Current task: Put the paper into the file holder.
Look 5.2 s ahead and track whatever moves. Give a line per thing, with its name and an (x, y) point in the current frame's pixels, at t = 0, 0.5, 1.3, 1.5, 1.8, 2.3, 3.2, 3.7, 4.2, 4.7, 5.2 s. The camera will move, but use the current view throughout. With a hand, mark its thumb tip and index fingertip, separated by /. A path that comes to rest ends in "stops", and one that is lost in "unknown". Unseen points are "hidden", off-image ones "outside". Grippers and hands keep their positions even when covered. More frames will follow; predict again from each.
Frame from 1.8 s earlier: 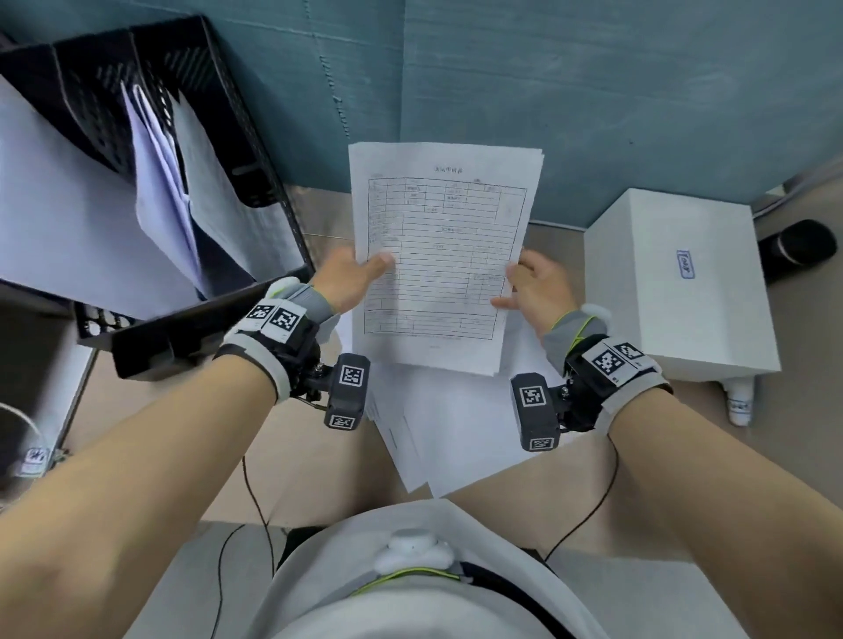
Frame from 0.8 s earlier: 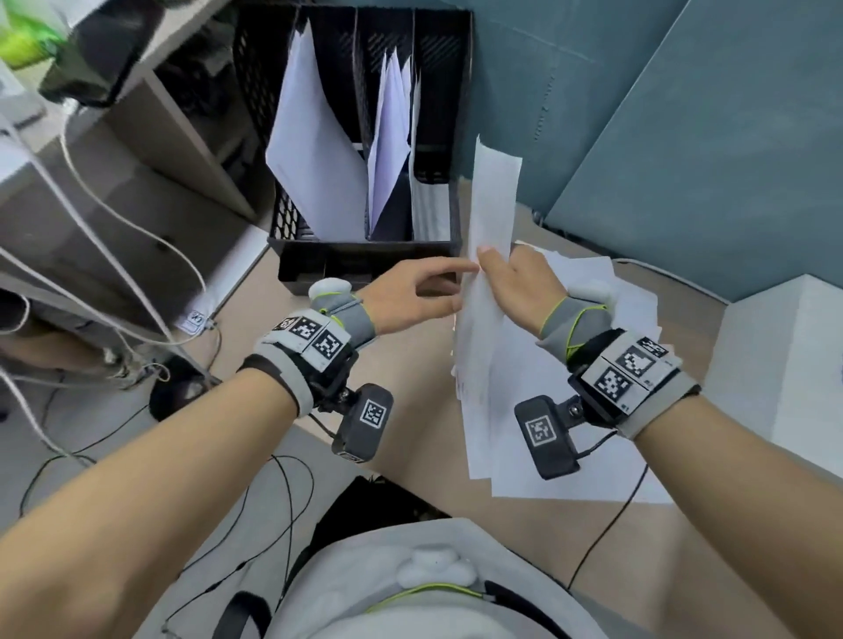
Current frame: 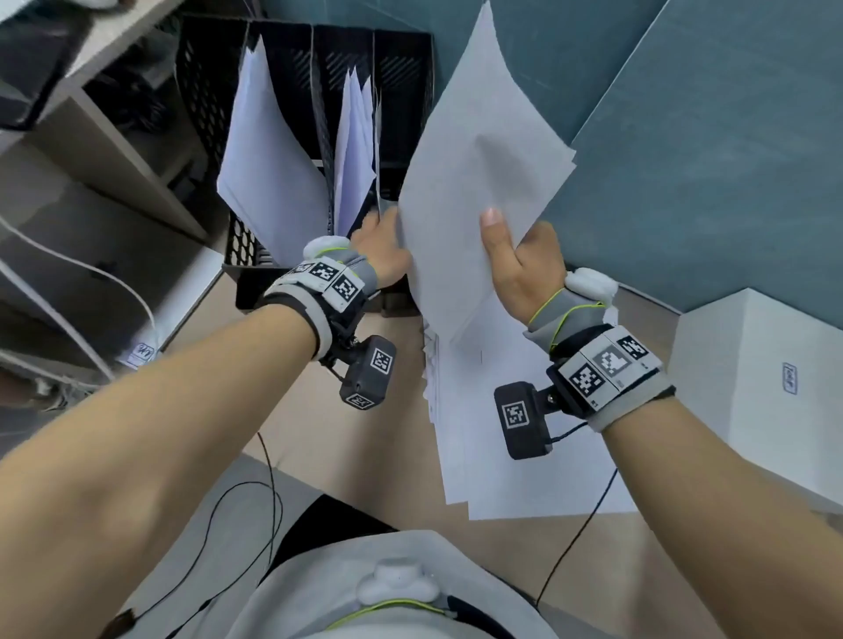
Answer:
bunch of printed forms: (474, 178) (390, 155) (390, 215) (390, 215) hidden hidden hidden hidden hidden hidden hidden
bunch of blank white sheets: (533, 402) (533, 402) (533, 402) (533, 402) (564, 427) (570, 426) (592, 388) (584, 407) (579, 357) (495, 360) (498, 358)
left hand: (406, 255)/(403, 220) (381, 242)/(382, 206) (504, 333)/(510, 325) (476, 382)/(479, 363) (485, 407)/(484, 398) (513, 379)/(514, 363) (554, 388)/(548, 384) (561, 466)/(571, 439) (542, 333)/(538, 338) (454, 334)/(430, 348) (456, 335)/(439, 349)
right hand: (487, 208)/(490, 261) (397, 209)/(401, 200) (566, 369)/(549, 356) (588, 445)/(576, 425) (588, 449)/(575, 426) (573, 432)/(566, 415) (602, 415)/(593, 414) (607, 408)/(601, 401) (548, 362)/(536, 340) (598, 368)/(602, 359) (590, 363)/(600, 373)

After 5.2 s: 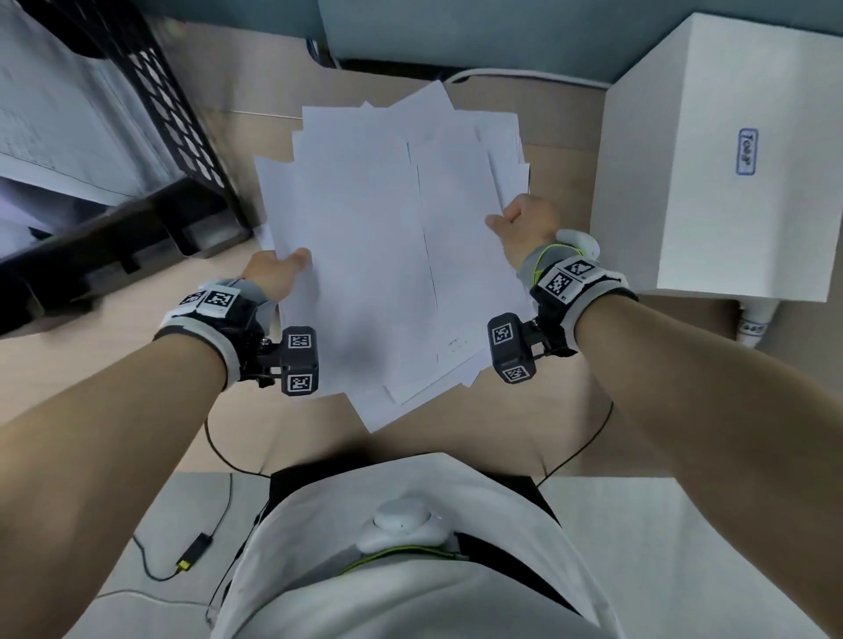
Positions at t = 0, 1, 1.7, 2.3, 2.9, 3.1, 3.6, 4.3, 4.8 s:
bunch of blank white sheets: (356, 270) (343, 314) (431, 173) (435, 216) (306, 257) (182, 290) outside outside outside
left hand: (305, 248)/(299, 269) (280, 255)/(296, 287) (352, 206)/(355, 184) (356, 241)/(354, 220) (213, 288)/(219, 265) (58, 317)/(59, 306) outside outside (235, 275)/(251, 261)
right hand: (493, 216)/(505, 227) (383, 366)/(360, 356) (510, 238)/(511, 215) (515, 258)/(513, 220) (407, 255)/(394, 275) (286, 271)/(310, 296) outside (2, 280)/(7, 271) (331, 265)/(293, 236)

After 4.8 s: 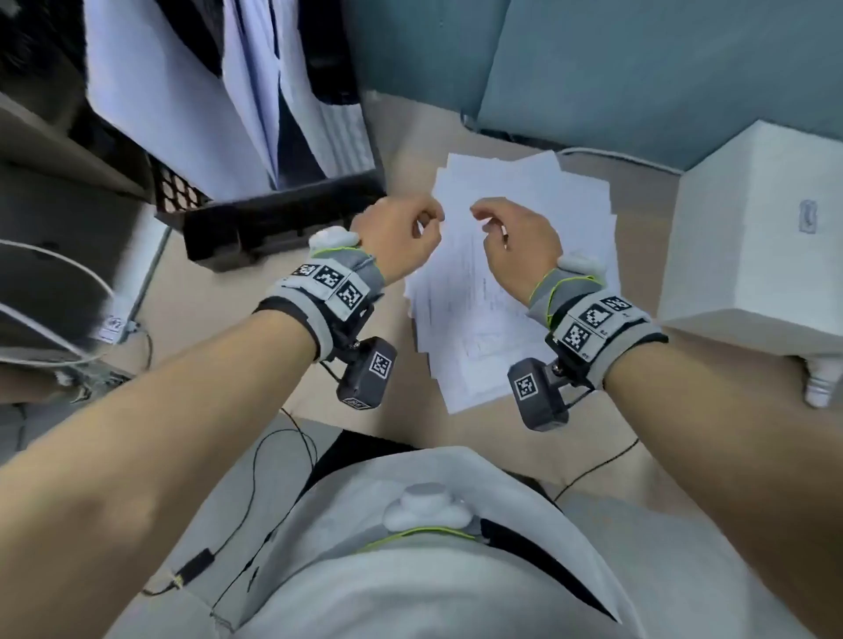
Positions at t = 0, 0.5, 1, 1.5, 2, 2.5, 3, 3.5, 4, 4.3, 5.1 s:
sheet with printed text: (494, 270) (494, 270) (524, 275) (496, 297) (515, 325) (545, 317) (552, 323) (555, 328) (546, 325) (553, 326) (556, 314)
blank white sheets: hidden hidden hidden hidden (458, 331) (458, 331) (485, 273) (501, 226) (520, 209) (494, 247) (539, 164)
left hand: (434, 223)/(441, 221) (439, 312)/(434, 294) (466, 282)/(447, 295) (416, 273)/(404, 283) (459, 269)/(446, 267) (430, 248)/(437, 239) (437, 252)/(420, 257) (437, 222)/(426, 238) (449, 202)/(451, 208) (432, 223)/(429, 230) (449, 185)/(454, 177)
right hand: (497, 231)/(472, 211) (575, 344)/(564, 316) (577, 341)/(562, 320) (590, 308)/(572, 302) (551, 286)/(558, 271) (597, 298)/(585, 306) (608, 311)/(610, 307) (613, 322)/(607, 324) (613, 321)/(602, 322) (623, 322)/(612, 333) (621, 303)/(614, 304)

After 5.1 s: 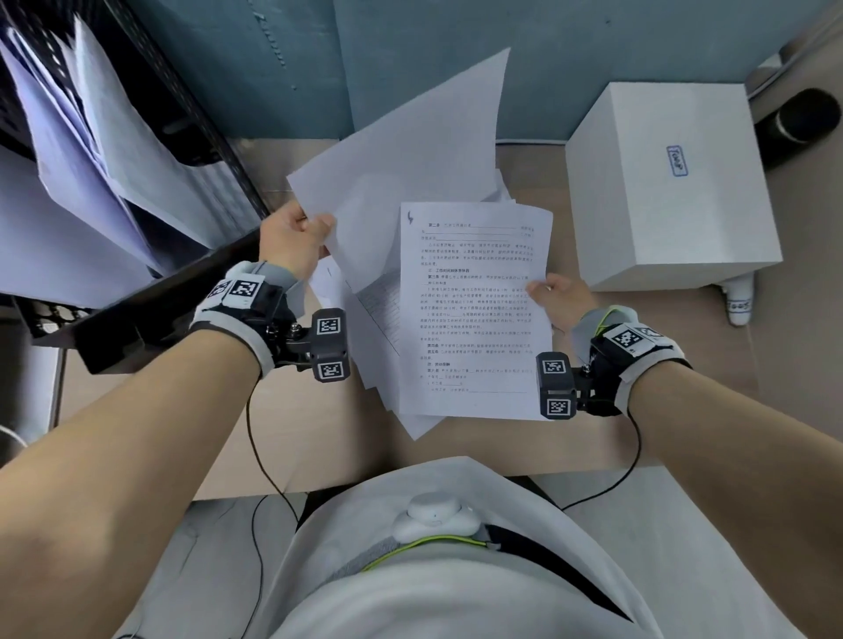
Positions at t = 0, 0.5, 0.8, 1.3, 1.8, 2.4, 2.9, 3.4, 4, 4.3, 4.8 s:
sheet with printed text: (476, 310) (505, 272) (536, 288) (554, 290) (484, 271) (300, 299) (222, 284) (71, 171) outside outside (27, 144)
blank white sheets: (402, 178) (381, 268) (392, 337) (384, 289) (402, 317) stops
left hand: (326, 220)/(329, 209) (318, 265)/(320, 268) (320, 305)/(328, 306) (338, 314)/(353, 320) (423, 279)/(403, 255) (308, 290)/(314, 306) (217, 306)/(224, 272) (131, 252)/(73, 202) (86, 252)/(59, 207) (69, 268)/(62, 220) (219, 244)/(233, 255)
right hand: (528, 283)/(524, 285) (573, 263)/(563, 268) (596, 286)/(584, 284) (600, 294)/(597, 294) (510, 261)/(509, 241) (320, 272)/(323, 282) (281, 247)/(294, 273) (191, 172)/(202, 205) (50, 128)/(46, 123) (114, 265)/(91, 208) (291, 234)/(265, 240)

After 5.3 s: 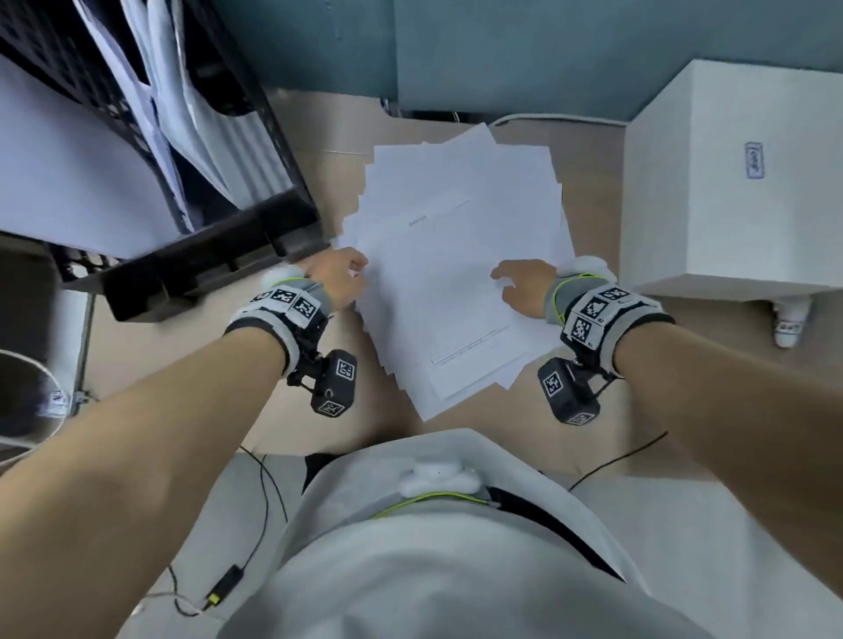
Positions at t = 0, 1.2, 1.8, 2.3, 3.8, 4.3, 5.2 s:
blank white sheets: (441, 290) (468, 314) (489, 302) (499, 301) (472, 318) (482, 269) (469, 184)
printed form sheet: hidden (430, 243) (425, 253) (421, 263) (495, 323) stops
left hand: (359, 274)/(364, 263) (384, 250)/(395, 238) (380, 253)/(363, 260) (388, 264)/(367, 267) (433, 330)/(445, 333) (411, 269)/(412, 252) (397, 203)/(398, 212)
right hand: (509, 285)/(495, 274) (505, 275)/(511, 257) (524, 268)/(532, 257) (532, 268)/(537, 248) (523, 316)/(511, 313) (538, 270)/(543, 293) (538, 225)/(530, 242)

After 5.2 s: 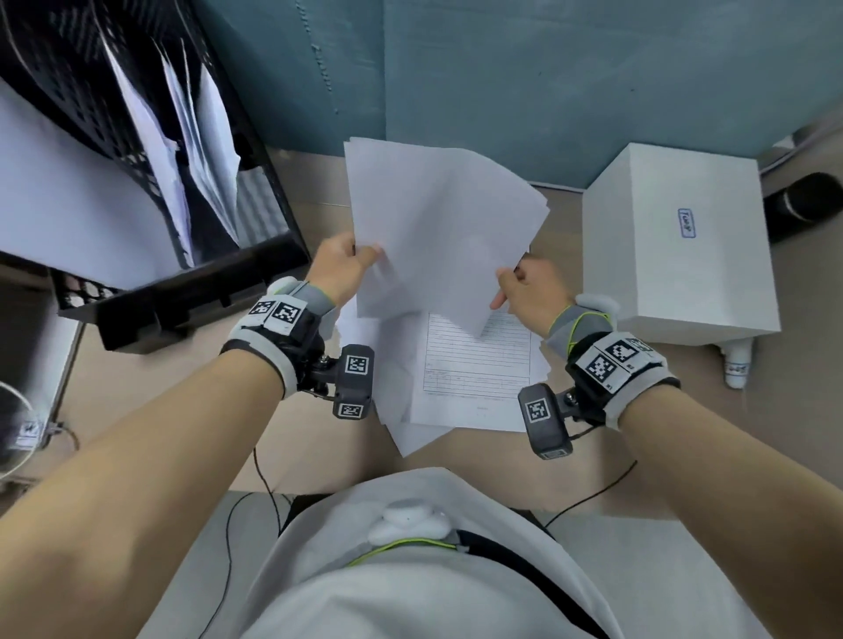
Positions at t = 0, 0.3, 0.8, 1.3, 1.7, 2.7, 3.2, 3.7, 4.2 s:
blank white sheets: (441, 231) (319, 271) (40, 112) outside outside hidden hidden hidden hidden
printed form sheet: (477, 349) (477, 349) (477, 349) (477, 349) (477, 349) (476, 337) (471, 342) (448, 338) (432, 363)
left hand: (380, 246)/(380, 254) (245, 275)/(257, 281) (73, 257)/(68, 270) (44, 255)/(62, 273) (168, 251)/(188, 256) (403, 326)/(401, 313) (424, 339)/(421, 348) (396, 307)/(394, 312) (348, 281)/(336, 299)
right hand: (503, 267)/(497, 282) (403, 276)/(415, 294) (196, 179)/(194, 208) (111, 262)/(107, 251) (245, 254)/(220, 252) (502, 361)/(488, 346) (524, 336)/(516, 324) (500, 298)/(508, 319) (486, 302)/(502, 318)

